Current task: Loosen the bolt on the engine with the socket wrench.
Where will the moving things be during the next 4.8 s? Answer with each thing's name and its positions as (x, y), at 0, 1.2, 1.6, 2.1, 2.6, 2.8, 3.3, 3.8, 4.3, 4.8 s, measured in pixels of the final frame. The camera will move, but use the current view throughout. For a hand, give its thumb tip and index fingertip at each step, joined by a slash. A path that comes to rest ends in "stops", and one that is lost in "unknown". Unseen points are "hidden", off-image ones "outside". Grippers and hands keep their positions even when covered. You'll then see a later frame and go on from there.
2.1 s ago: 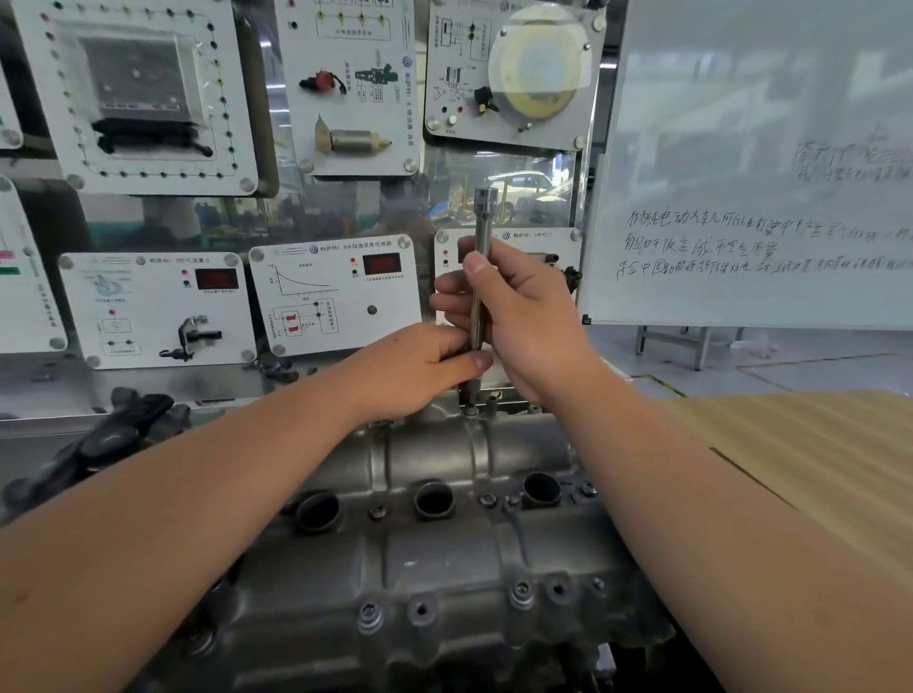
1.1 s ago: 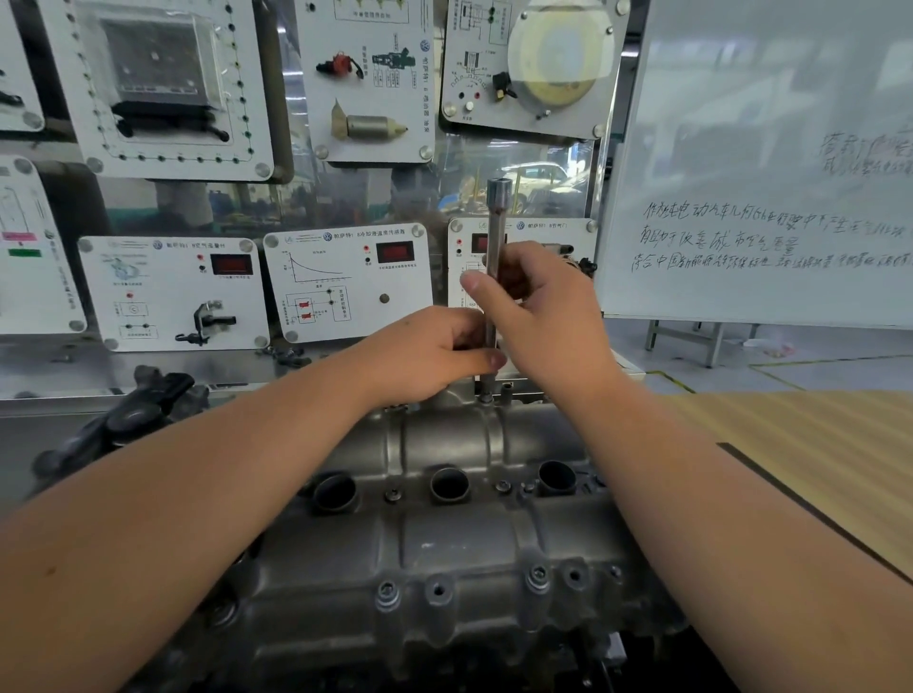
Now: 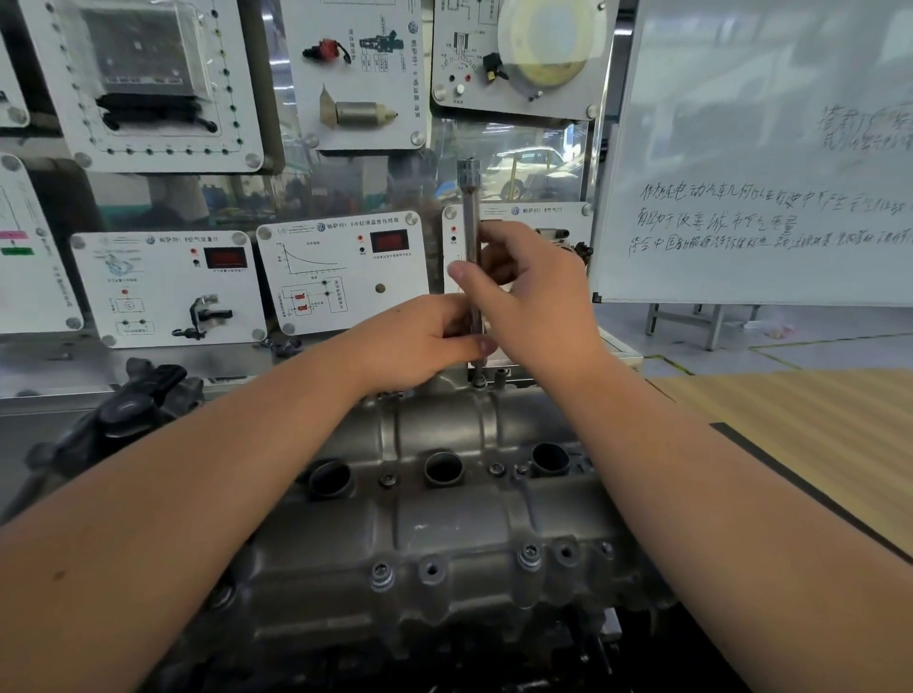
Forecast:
right hand: (459, 261)/(465, 238) (480, 251)/(476, 261) (475, 249)/(476, 270) (481, 244)/(481, 268) (479, 249)/(471, 267) (464, 252)/(478, 243) (468, 247)/(475, 237) (479, 249)/(480, 261) (478, 253)/(472, 261) (481, 251)/(487, 278)

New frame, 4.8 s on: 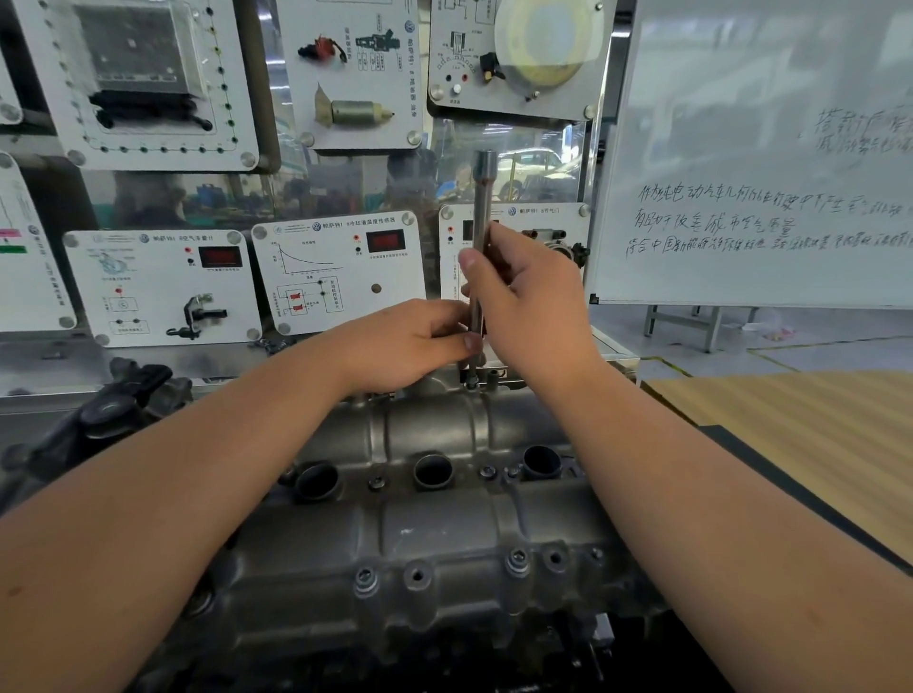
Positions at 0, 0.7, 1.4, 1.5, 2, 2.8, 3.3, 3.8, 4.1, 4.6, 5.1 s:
right hand: (472, 251)/(479, 278) (469, 255)/(485, 205) (462, 252)/(467, 263) (474, 249)/(468, 256) (475, 251)/(478, 199) (469, 252)/(457, 239) (479, 244)/(469, 224) (477, 242)/(480, 194) (470, 247)/(467, 256) (478, 245)/(468, 240) (477, 242)/(487, 189)

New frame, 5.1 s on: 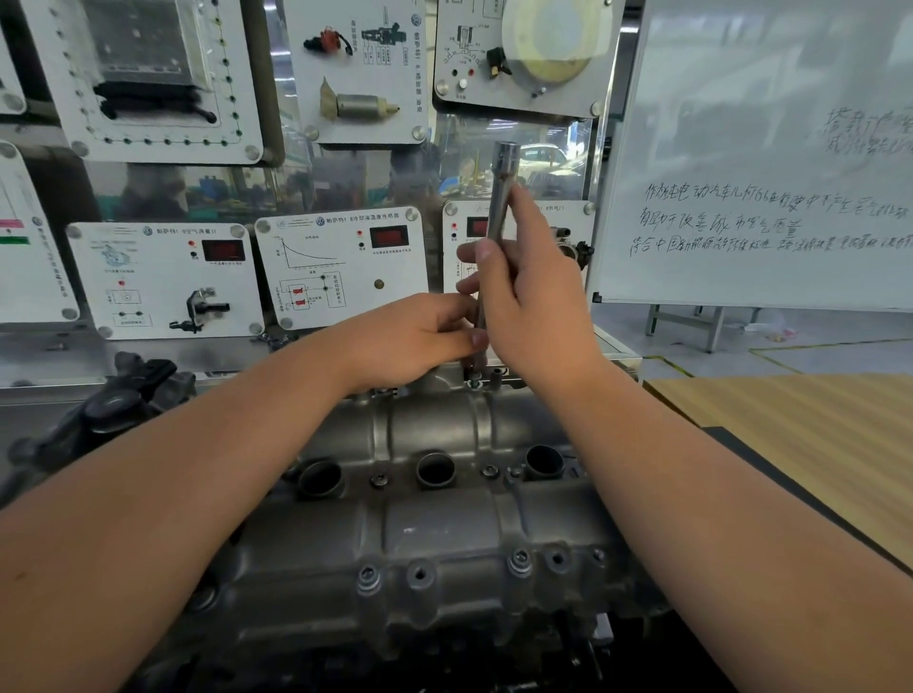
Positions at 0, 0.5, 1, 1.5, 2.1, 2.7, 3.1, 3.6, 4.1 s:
right hand: (482, 241)/(493, 187) (470, 244)/(488, 195) (471, 241)/(477, 227) (483, 236)/(480, 239) (483, 240)/(501, 185) (472, 243)/(473, 210) (477, 236)/(473, 220) (488, 233)/(471, 237) (492, 231)/(491, 188)

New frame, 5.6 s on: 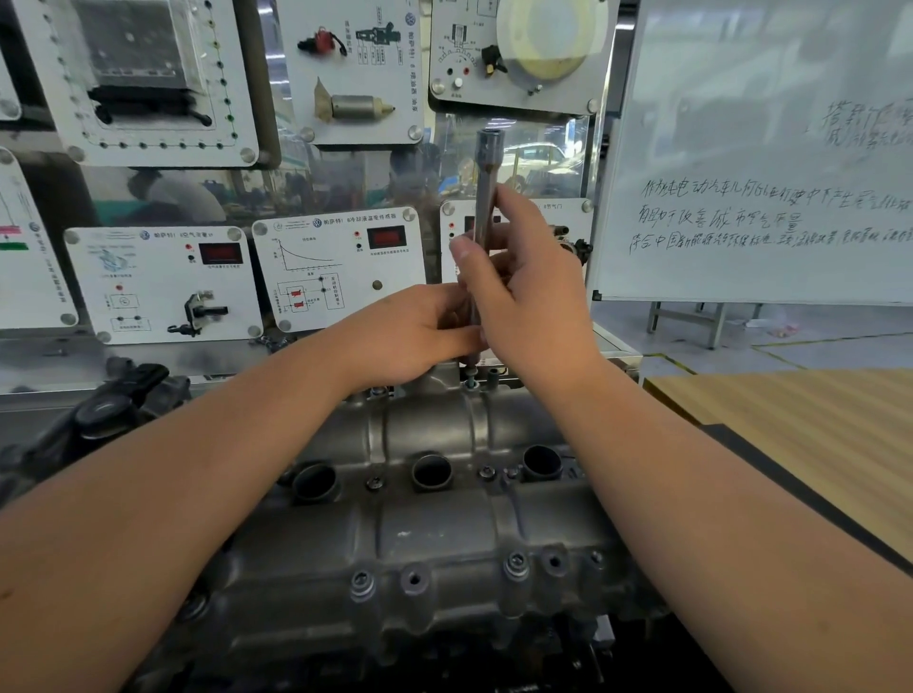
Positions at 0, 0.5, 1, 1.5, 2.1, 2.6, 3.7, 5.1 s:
right hand: (467, 236)/(480, 189) (472, 237)/(472, 199) (476, 239)/(462, 237) (484, 233)/(471, 228) (477, 234)/(495, 173) (470, 238)/(499, 174) (463, 238)/(465, 210) (467, 241)/(471, 214)

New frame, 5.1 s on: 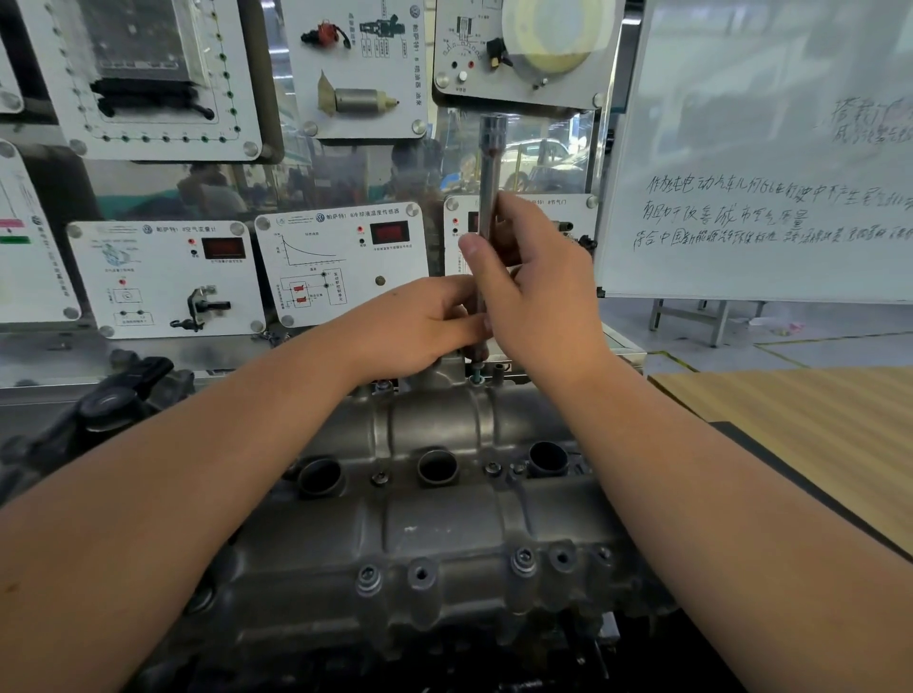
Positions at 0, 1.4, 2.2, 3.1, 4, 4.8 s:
right hand: (474, 235)/(478, 207) (474, 233)/(468, 228) (467, 232)/(478, 189) (471, 233)/(488, 166) (480, 231)/(493, 171) (481, 231)/(470, 238)

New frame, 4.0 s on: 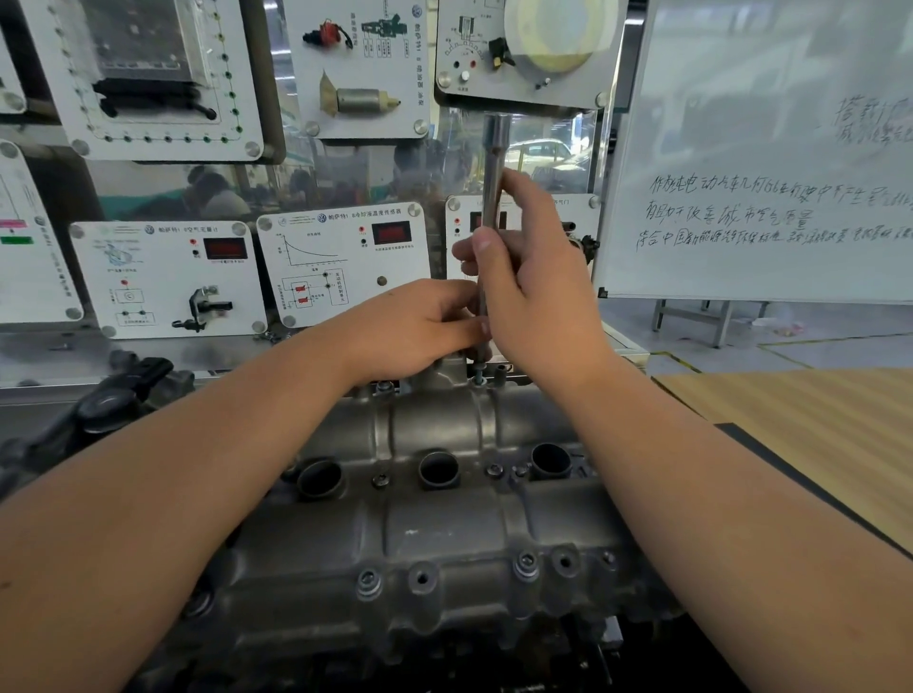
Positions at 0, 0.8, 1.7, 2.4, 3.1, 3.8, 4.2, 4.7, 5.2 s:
right hand: (482, 231)/(496, 170) (483, 231)/(472, 238) (477, 232)/(469, 236) (479, 229)/(501, 163) (478, 233)/(473, 217) (477, 228)/(500, 170) (485, 227)/(494, 177) (478, 232)/(498, 163) (485, 227)/(496, 167)

